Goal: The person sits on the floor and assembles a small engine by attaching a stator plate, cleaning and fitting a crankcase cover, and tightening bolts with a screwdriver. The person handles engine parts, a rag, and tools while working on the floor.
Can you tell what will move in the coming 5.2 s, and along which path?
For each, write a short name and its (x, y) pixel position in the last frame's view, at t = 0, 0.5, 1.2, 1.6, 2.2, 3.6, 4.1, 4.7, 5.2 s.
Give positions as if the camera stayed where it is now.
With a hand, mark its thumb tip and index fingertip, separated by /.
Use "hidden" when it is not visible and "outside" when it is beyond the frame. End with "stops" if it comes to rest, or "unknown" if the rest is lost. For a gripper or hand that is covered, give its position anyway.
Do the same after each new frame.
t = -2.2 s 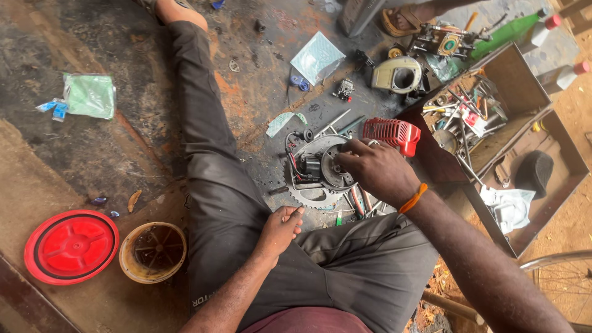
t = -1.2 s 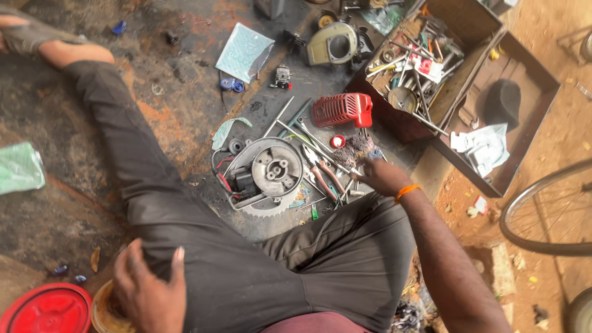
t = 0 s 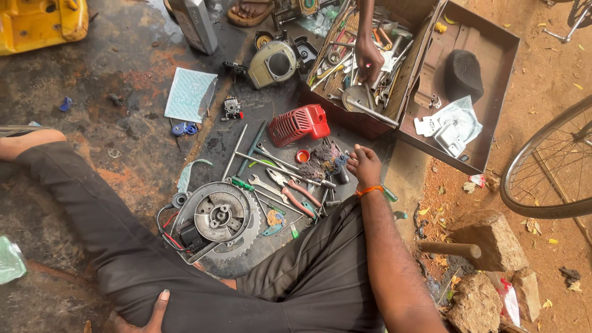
small engine block with flywheel: (213, 220) (213, 220) (213, 220) (213, 220) (213, 220) (235, 188) (235, 189) (240, 188) (236, 191)
T-handle socket wrench: (369, 102) (361, 88) (224, 186) (213, 190) (203, 198) (127, 243) (85, 285) (115, 247) outside
left hand: (174, 277)/(115, 287) (177, 270)/(118, 284) (247, 183)/(248, 164) (247, 181)/(246, 163) (263, 189)/(234, 150) (277, 203)/(231, 156) (275, 209)/(229, 163) (279, 208)/(233, 161) (273, 212)/(232, 160)
right hand: (354, 136)/(355, 138) (340, 82)/(347, 84) (262, 130)/(274, 177) (257, 124)/(247, 167) (173, 182)/(163, 152) (240, 149)/(177, 72) (164, 233)/(165, 165) (141, 170)/(136, 110) outside/(97, 226)

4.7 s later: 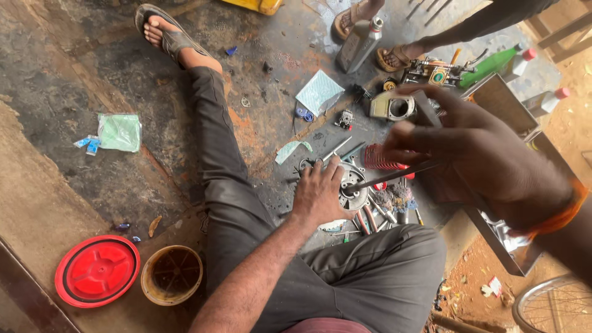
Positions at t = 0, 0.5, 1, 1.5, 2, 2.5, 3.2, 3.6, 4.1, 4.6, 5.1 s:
T-handle socket wrench: (407, 172) (401, 190) (385, 205) (392, 203) (403, 195) (406, 186) (412, 165) (388, 171) (389, 177) (394, 181) (390, 175)
left hand: (355, 220)/(337, 164) (352, 220)/(339, 163) (351, 220)/(336, 165) (350, 221)/(336, 162) (354, 217)/(330, 163) (361, 216)/(332, 167) (357, 210)/(325, 160) (355, 215)/(327, 160) (354, 216)/(329, 165) stops
right hand: (399, 137)/(380, 99) (417, 242)/(392, 155) (403, 264)/(359, 230) (445, 234)/(395, 156) (390, 214)/(397, 169) (433, 159)/(442, 117) (431, 155)/(469, 128) (413, 176)/(383, 159) (419, 189)/(433, 105) (419, 172)/(419, 146) (402, 153)/(414, 86)

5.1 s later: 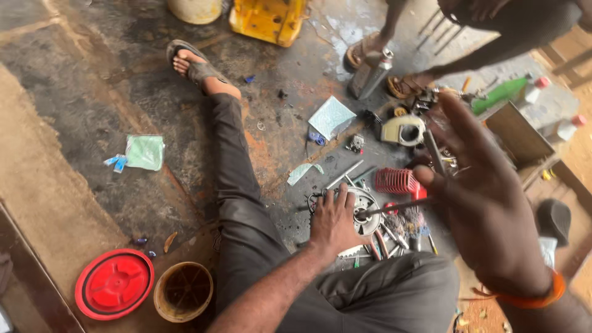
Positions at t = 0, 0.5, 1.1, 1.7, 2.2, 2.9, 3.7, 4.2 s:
T-handle socket wrench: (412, 203) (409, 205) (429, 199) (417, 201) (419, 214) (423, 216) (405, 235) (399, 231)
right hand: (423, 185)/(433, 125) (420, 203)/(445, 166) (497, 158)/(462, 141) (448, 220)/(430, 168) (471, 226)/(433, 189) (467, 208)/(472, 161) (441, 272)/(430, 227) (435, 284)/(437, 264)

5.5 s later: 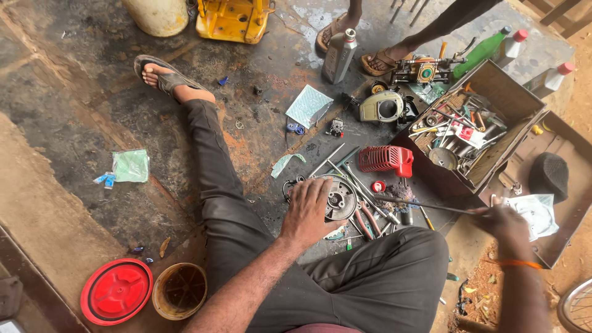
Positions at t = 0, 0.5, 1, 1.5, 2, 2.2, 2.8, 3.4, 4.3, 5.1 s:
small engine block with flywheel: (327, 198) (323, 196) (321, 188) (327, 265) (326, 296) (329, 297) (332, 295) (338, 296) (333, 288) (337, 274)
left hand: (345, 226)/(326, 177) (343, 221)/(326, 171) (339, 206)/(310, 166) (308, 247)/(310, 231) (312, 288)/(304, 264) (315, 290)/(306, 265) (324, 300)/(308, 256) (327, 291)/(311, 259) (320, 253)/(307, 254) (328, 277)/(318, 229)
right hand: (494, 190)/(477, 202) (453, 215)/(442, 227) (399, 245)/(431, 231) (331, 261)/(337, 235) (328, 293)/(332, 274) (331, 294)/(335, 276) (336, 295)/(336, 274) (344, 302)/(344, 274) (338, 276)/(336, 262) (341, 267)/(342, 251)

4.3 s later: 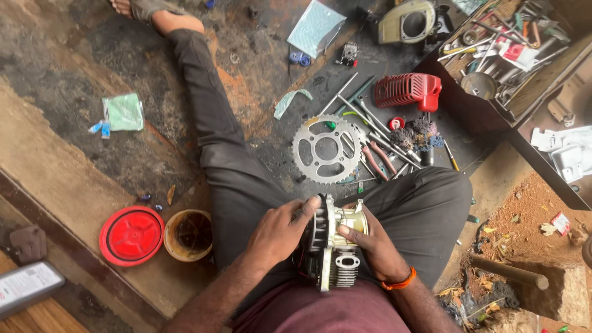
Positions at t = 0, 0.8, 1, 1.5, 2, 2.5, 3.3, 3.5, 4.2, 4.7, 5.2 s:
small engine block with flywheel: (335, 239) (338, 227) (340, 227) (340, 229) (345, 227) (345, 229) (339, 230) (342, 227) stops
left hand: (320, 205)/(309, 203) (324, 233)/(317, 179) (317, 236)/(315, 185) (310, 247)/(310, 188) (316, 249)/(316, 188) (318, 251)/(319, 187) (314, 206)/(303, 210) (316, 237)/(310, 187) (318, 199)/(311, 195) (332, 209)/(320, 185) (323, 225)/(319, 187)
right hand: (341, 227)/(340, 211) (343, 219)/(345, 201) (347, 218)/(349, 200) (348, 219)/(349, 201) (354, 219)/(356, 200) (352, 220)/(355, 201) (347, 219)/(350, 200) (351, 216)/(353, 199) (351, 216)/(349, 200) (358, 205)/(347, 195) (357, 216)/(354, 199)

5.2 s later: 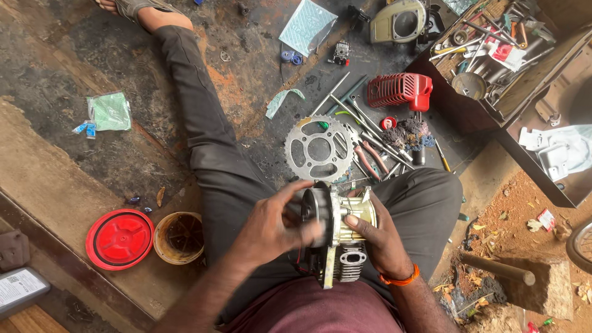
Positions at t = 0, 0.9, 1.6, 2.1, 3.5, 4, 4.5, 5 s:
small engine block with flywheel: (337, 231) (336, 227) (332, 232) (331, 232) (317, 174) (338, 143) stops
left hand: (315, 227)/(310, 187) (316, 244)/(310, 186) (313, 220)/(301, 178) (315, 221)/(301, 190) (300, 174)/(289, 162) (336, 168)/(320, 163) (369, 165)/(371, 173) (294, 122)/(291, 114)
right hand: (348, 217)/(345, 199) (349, 214)/(347, 197) (345, 218)/(342, 200) (344, 215)/(339, 202) (379, 151)/(345, 161) (346, 119)/(349, 125) (320, 101)/(322, 91) (329, 165)/(364, 124)

